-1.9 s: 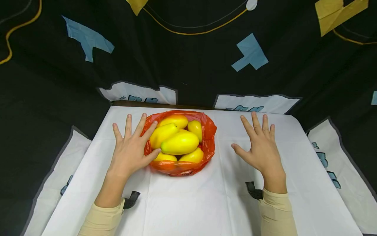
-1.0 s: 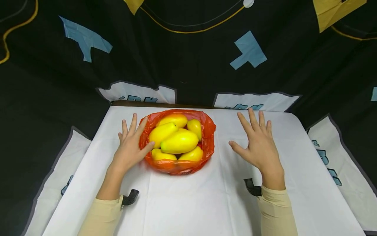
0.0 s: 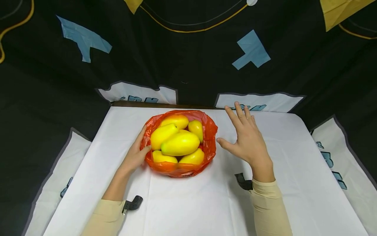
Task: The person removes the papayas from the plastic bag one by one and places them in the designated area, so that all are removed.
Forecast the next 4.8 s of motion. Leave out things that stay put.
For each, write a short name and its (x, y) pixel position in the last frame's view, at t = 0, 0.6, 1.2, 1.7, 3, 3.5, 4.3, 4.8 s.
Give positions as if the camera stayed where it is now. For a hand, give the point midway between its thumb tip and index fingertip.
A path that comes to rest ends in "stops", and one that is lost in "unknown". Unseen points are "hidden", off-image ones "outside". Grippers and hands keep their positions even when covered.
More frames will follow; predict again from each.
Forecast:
yellow papaya: (181, 144) (181, 144) (181, 144) (179, 145) (185, 141) (201, 129) (234, 119) (241, 124)
right hand: (217, 124) (204, 124) (186, 130) (176, 140) (181, 141) (197, 129) (229, 117) (236, 119)

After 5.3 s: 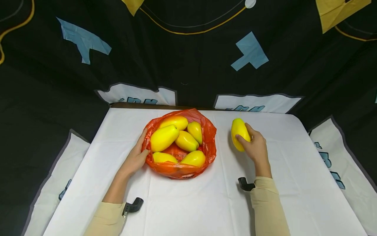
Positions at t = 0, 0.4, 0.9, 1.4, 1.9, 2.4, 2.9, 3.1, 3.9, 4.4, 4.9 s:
yellow papaya: (240, 135) (241, 140) (242, 141) stops
right hand: (237, 128) (237, 133) (239, 133) (241, 132) (246, 123) (248, 111) (244, 105) (240, 102) (210, 95) (189, 100) (178, 105)

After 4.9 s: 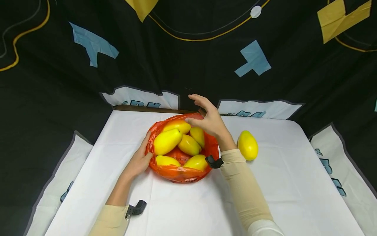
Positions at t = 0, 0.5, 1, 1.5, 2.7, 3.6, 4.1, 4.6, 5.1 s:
yellow papaya: (167, 142) (167, 142) (167, 142) (167, 142) (172, 139) (191, 120) (208, 111) (229, 111) (248, 113)
right hand: (184, 108) (169, 123) (160, 134) (160, 140) (167, 139) (187, 122) (205, 113) (226, 112) (244, 112)

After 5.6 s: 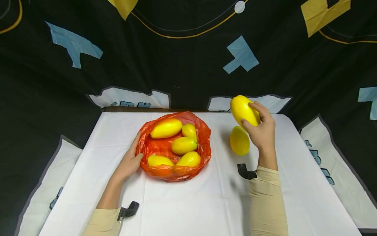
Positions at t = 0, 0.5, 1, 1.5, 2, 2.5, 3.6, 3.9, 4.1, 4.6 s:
yellow papaya: (246, 113) (252, 120) (258, 128) (259, 134) (258, 140) (257, 143) stops
right hand: (240, 111) (247, 117) (253, 124) (255, 131) (255, 136) (253, 139) (259, 131) (262, 122) (260, 116) (247, 106)

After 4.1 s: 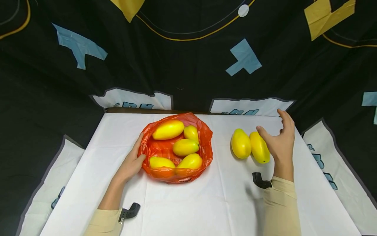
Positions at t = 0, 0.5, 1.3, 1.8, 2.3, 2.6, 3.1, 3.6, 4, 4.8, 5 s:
yellow papaya: (168, 130) (168, 130) (168, 130) (168, 130) (168, 130) (168, 130) (168, 130) (167, 130) (166, 132) (164, 141) (163, 142)
right hand: (262, 118) (249, 108) (224, 101) (204, 101) (182, 109) (175, 115) (165, 124) (159, 129) (158, 129) (156, 137) (155, 137)

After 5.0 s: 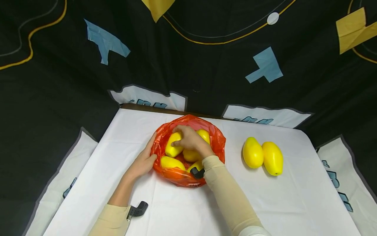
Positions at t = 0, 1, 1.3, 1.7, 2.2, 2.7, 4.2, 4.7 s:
yellow papaya: (175, 143) (178, 144) (181, 140) (187, 137) (203, 130) (221, 124) (278, 135) (287, 144)
right hand: (169, 138) (169, 139) (172, 137) (179, 134) (196, 128) (214, 123) (271, 132) (281, 140)

